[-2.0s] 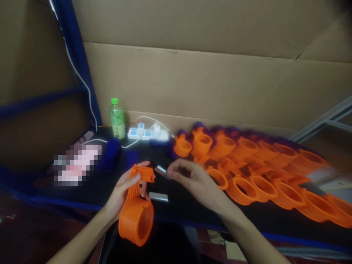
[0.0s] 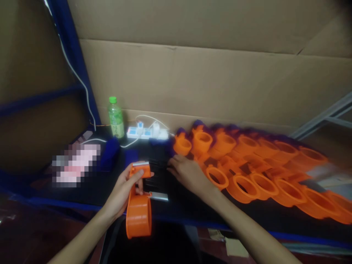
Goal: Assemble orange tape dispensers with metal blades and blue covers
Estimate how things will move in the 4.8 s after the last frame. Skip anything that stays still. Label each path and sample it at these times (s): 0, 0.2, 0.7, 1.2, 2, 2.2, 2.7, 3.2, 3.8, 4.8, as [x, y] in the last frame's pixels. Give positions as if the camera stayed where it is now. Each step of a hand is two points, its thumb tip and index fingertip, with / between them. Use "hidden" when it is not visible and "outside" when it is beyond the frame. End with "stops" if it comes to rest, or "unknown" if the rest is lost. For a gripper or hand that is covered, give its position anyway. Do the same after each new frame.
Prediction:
orange tape dispenser body: [139, 205] [139, 208] [144, 210] [140, 214] [133, 203] [136, 199] [138, 199] [138, 200] [141, 203] [141, 199]
small black roller: hidden hidden [169, 169] [142, 173] [137, 166] [134, 164] [134, 163] [133, 164] hidden hidden
small blue plastic cap: hidden hidden hidden hidden [154, 139] [152, 144] [141, 159] [138, 167] [137, 167] [131, 162]
left hand: [145, 170]/[147, 167] [146, 172]/[148, 170] [150, 177]/[150, 170] [146, 172]/[147, 172] [133, 162]/[146, 171] [130, 160]/[142, 167] [131, 160]/[138, 165] [131, 161]/[131, 165] [130, 164]/[130, 161] [125, 163]/[126, 160]
right hand: [171, 167]/[172, 167] [173, 170]/[172, 171] [168, 172]/[167, 167] [151, 178]/[146, 173] [157, 141]/[156, 140] [151, 145]/[149, 143] [145, 162]/[138, 156] [144, 169]/[137, 159] [144, 171]/[138, 160] [139, 169]/[132, 157]

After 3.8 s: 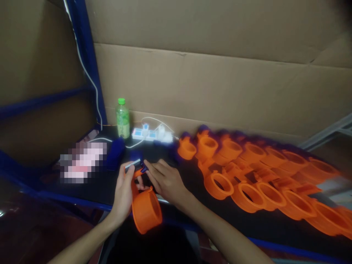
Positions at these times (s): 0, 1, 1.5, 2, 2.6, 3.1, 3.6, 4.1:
orange tape dispenser body: [145, 204] [146, 199] [132, 204] [135, 197] [142, 199] [142, 194] [143, 197] [145, 202]
small blue plastic cap: [142, 168] [137, 163] [126, 165] [124, 163] [124, 163] [124, 166] [124, 169] [127, 188]
blue plastic cover: [135, 155] [138, 153] [139, 152] [144, 151] [138, 171] [149, 171] [149, 179] [154, 193]
left hand: [136, 164]/[136, 162] [131, 163]/[132, 161] [127, 159]/[136, 161] [126, 159]/[133, 159] [129, 161]/[132, 159] [122, 162]/[127, 157] [127, 164]/[130, 159] [138, 185]/[129, 165]
right hand: [149, 172]/[143, 161] [145, 170]/[139, 158] [139, 155]/[143, 152] [150, 147]/[150, 135] [143, 160]/[137, 157] [149, 169]/[143, 158] [145, 183]/[145, 170] [151, 175]/[148, 171]

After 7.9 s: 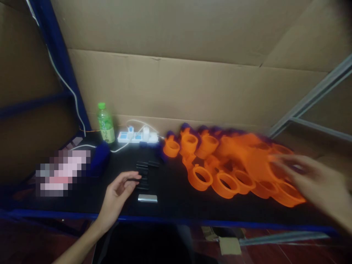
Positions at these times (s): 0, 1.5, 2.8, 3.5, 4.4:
orange tape dispenser body: [250, 155] [130, 207] [128, 215] [130, 218] [132, 214]
metal blade: hidden [149, 194] [147, 168] [139, 171] [129, 170]
left hand: [135, 180]/[137, 171] [130, 174]/[131, 182] [131, 176]/[133, 188] [133, 177]/[135, 185] [133, 176]/[135, 177]
right hand: [277, 160]/[276, 158] [152, 192]/[148, 190] [147, 170]/[148, 172] [137, 162]/[139, 168] [141, 177]/[132, 170]

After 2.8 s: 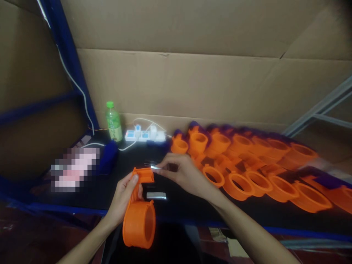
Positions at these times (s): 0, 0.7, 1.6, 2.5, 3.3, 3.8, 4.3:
orange tape dispenser body: [139, 214] [140, 217] [142, 213] [135, 211] [136, 212] [135, 217] [138, 205]
metal blade: [156, 168] [147, 171] [138, 169] [134, 168] [134, 167] [137, 169] hidden
small blue plastic cap: hidden hidden hidden [169, 157] [141, 176] [140, 177] [132, 167]
left hand: [140, 175]/[142, 187] [142, 176]/[144, 184] [142, 175]/[144, 176] [131, 168]/[139, 179] [132, 169]/[135, 179] [132, 170]/[136, 182] [128, 167]/[135, 163]
right hand: [156, 170]/[157, 171] [146, 161]/[148, 167] [151, 176]/[141, 169] [175, 164]/[169, 164] [147, 180]/[141, 174] [147, 185]/[141, 179] [143, 174]/[132, 170]

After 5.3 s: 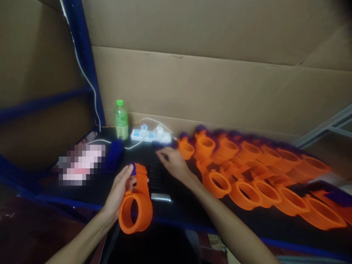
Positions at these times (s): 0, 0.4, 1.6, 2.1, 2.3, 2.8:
orange tape dispenser body: [136, 204] [137, 201] [148, 185] [149, 186] [148, 190] [145, 194]
small blue plastic cap: [133, 169] [131, 168] [126, 163] [127, 164] [127, 173] [128, 192]
blue plastic cover: [115, 153] [115, 154] [144, 165] [148, 171] [152, 182] [155, 195]
left hand: [135, 165]/[137, 167] [132, 164]/[136, 167] [130, 159]/[134, 153] [133, 161]/[135, 153] [138, 170]/[132, 155] [145, 198]/[137, 160]
right hand: [158, 153]/[156, 153] [121, 142]/[126, 137] [147, 167]/[144, 161] [149, 175]/[144, 164] [147, 176]/[145, 166] [151, 177]/[150, 169]

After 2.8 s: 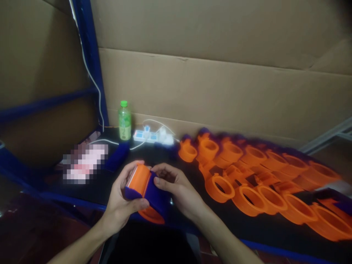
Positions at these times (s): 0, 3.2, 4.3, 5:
orange tape dispenser body: [329, 221] [328, 220] [162, 204] [142, 207]
blue plastic cover: [157, 197] outside stops
left hand: [148, 200]/[140, 161] [140, 174]/[143, 171] [145, 186]/[152, 174] [140, 175]/[150, 179]
right hand: [153, 179]/[152, 171] [327, 191]/[334, 206] [171, 195]/[164, 189] [171, 200]/[166, 199]

